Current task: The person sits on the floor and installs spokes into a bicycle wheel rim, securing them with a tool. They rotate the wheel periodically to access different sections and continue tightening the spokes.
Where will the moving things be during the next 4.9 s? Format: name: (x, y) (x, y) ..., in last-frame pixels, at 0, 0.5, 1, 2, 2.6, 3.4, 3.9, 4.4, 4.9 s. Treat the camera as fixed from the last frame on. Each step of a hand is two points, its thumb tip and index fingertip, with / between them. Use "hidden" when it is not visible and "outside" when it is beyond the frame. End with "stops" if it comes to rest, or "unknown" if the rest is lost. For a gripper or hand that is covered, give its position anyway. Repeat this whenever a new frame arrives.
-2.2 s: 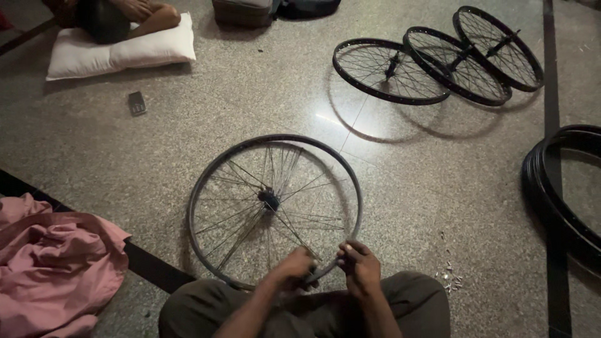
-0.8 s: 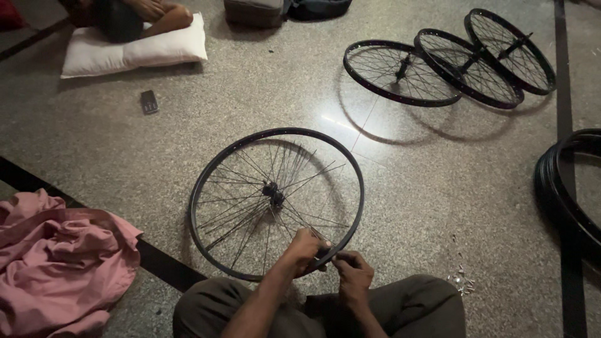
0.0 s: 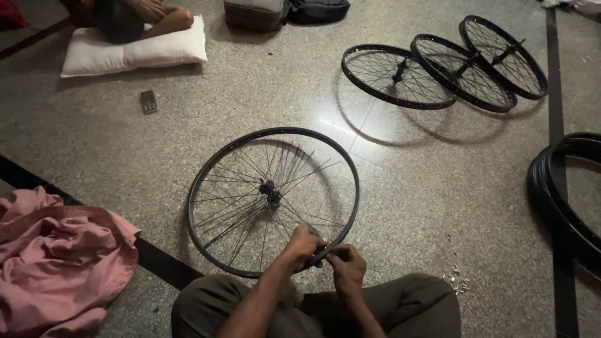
partly laced black bicycle wheel: (272, 198) (271, 199) (273, 201) (270, 201) (270, 197) (259, 205) (264, 199) (276, 200) (309, 214)
left hand: (327, 239)/(323, 245) (320, 236)/(318, 233) (325, 245)/(320, 249) (325, 249)/(326, 253) (326, 247)/(326, 250) (291, 271)/(296, 263) (306, 254)/(304, 258) (319, 260)/(318, 262) (343, 285)/(339, 283)
right hand: (330, 255)/(334, 250) (329, 255)/(332, 251) (332, 257)/(333, 253) (327, 256)/(328, 251) (328, 258)/(327, 252) (304, 274)/(300, 277) (300, 277)/(296, 281) (357, 247)/(352, 241) (320, 251)/(318, 254)

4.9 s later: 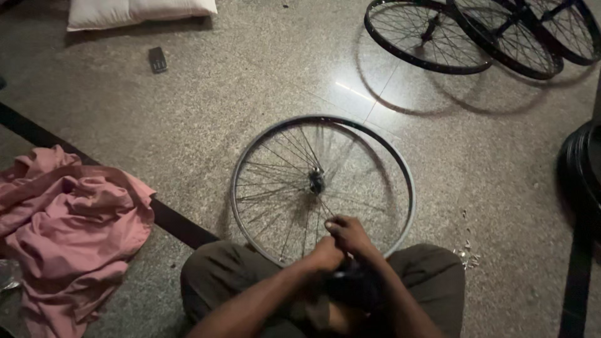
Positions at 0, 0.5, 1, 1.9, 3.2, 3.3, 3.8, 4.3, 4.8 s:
partly laced black bicycle wheel: (319, 187) (317, 195) (314, 201) (314, 200) (320, 196) (321, 195) (298, 175) (301, 170) (297, 173)
left hand: (349, 258)/(345, 256) (300, 124)/(296, 118) (300, 128)/(301, 122) (286, 131)/(278, 135) (339, 258)/(335, 264) (343, 266)/(341, 269) (338, 224)/(339, 233) (341, 221)/(339, 225) (343, 222)/(340, 224)
right hand: (328, 225)/(326, 227) (326, 243)/(321, 236) (323, 251)/(320, 250) (330, 251)/(329, 250) (355, 241)/(351, 231) (365, 231)/(357, 225) (404, 215)/(396, 218) (358, 240)/(357, 235) (351, 242)/(352, 236)

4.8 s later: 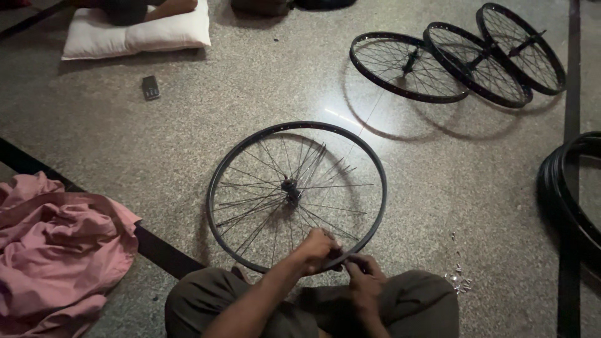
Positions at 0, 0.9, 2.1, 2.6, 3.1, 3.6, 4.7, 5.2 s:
small dark spoke tool: (358, 264) (356, 257) (354, 255) (356, 259) (358, 257) (355, 257) (362, 246) (354, 241)
left hand: (341, 242)/(338, 244) (339, 237)/(336, 244) (340, 249)/(341, 255) (338, 242)/(329, 250) (340, 252)/(334, 253) (338, 254)/(332, 258) (310, 277)/(306, 278) (299, 220)/(296, 218)
right hand: (349, 262)/(350, 256) (342, 254)/(344, 253) (340, 258)/(344, 254) (338, 261)/(342, 256) (341, 263)/(344, 256) (340, 263)/(343, 257) (348, 243)/(351, 240) (316, 227)/(313, 228)

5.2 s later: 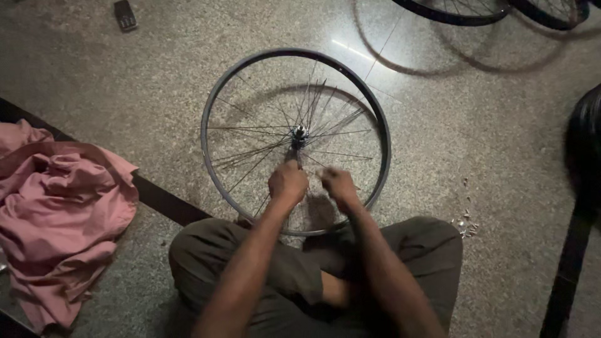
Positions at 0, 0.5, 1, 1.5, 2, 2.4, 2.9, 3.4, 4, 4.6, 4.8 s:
partly laced black bicycle wheel: (297, 140) (302, 150) (301, 158) (289, 136) (293, 145) (302, 155) (301, 160) stops
small dark spoke tool: (359, 192) (351, 187) (345, 182) hidden hidden hidden hidden hidden hidden hidden hidden
left hand: (301, 169)/(298, 167) (315, 177)/(305, 176) (317, 175)/(313, 176) (310, 162)/(300, 151) (304, 169)/(300, 164) (297, 173)/(291, 170) (287, 163)/(284, 161) (310, 67)/(310, 62) (277, 67)/(271, 68) (251, 79)/(251, 74) (248, 82)/(253, 73)
right hand: (319, 176)/(316, 178) (317, 141)/(313, 150) (348, 170)/(348, 178) (320, 195)/(324, 191) (310, 175)/(310, 184) (305, 189)/(308, 192) (309, 208)/(314, 210) (308, 210)/(313, 214) stops

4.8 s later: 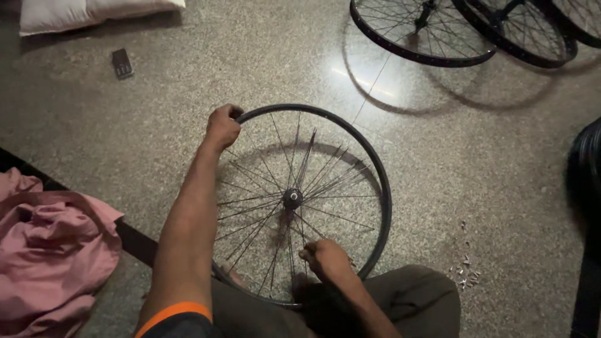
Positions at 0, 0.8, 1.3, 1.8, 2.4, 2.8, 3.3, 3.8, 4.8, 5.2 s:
partly laced black bicycle wheel: (292, 201) (293, 198) (292, 203) (296, 194) (298, 193) (299, 187) (301, 184) (299, 185) (287, 184) (277, 177)
left hand: (236, 122)/(241, 112) (247, 124)/(241, 117) (228, 125)/(232, 114) (213, 151)/(207, 136) (219, 149)/(219, 139) (217, 143)/(215, 134) (217, 170)/(212, 160) (298, 246)/(298, 244) (331, 245)/(329, 251) (334, 230)/(333, 233)
right hand: (301, 254)/(308, 255) (303, 251)/(312, 253) (309, 248)/(316, 252) (313, 245)/(316, 246) (311, 243)/(316, 246) (311, 238)/(318, 243) (314, 234)/(320, 239) (315, 233)/(320, 234) (415, 209)/(417, 198) (388, 233)/(386, 224)

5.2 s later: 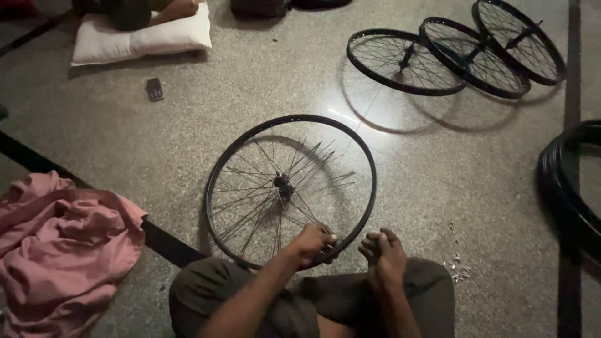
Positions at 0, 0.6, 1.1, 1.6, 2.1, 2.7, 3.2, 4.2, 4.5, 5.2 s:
small dark spoke tool: hidden (347, 253) (351, 252) (352, 248) (358, 247) (355, 249) (357, 249) (355, 247) (352, 249) hidden
left hand: (336, 235)/(336, 238) (338, 234)/(337, 238) (337, 234)/(335, 236) (337, 235)/(336, 242) (337, 232)/(335, 240) (334, 244)/(330, 245) (340, 244)/(336, 247) (337, 240)/(332, 245) (335, 247)/(326, 249) (329, 246)/(327, 247)
right hand: (384, 238)/(382, 231) (349, 253)/(346, 247) (341, 250)/(342, 246) (339, 250)/(343, 245) (342, 248)/(350, 244) (338, 254)/(341, 248) (340, 254)/(343, 249) (339, 254)/(340, 248) (338, 255)/(339, 253) (316, 275)/(316, 272)

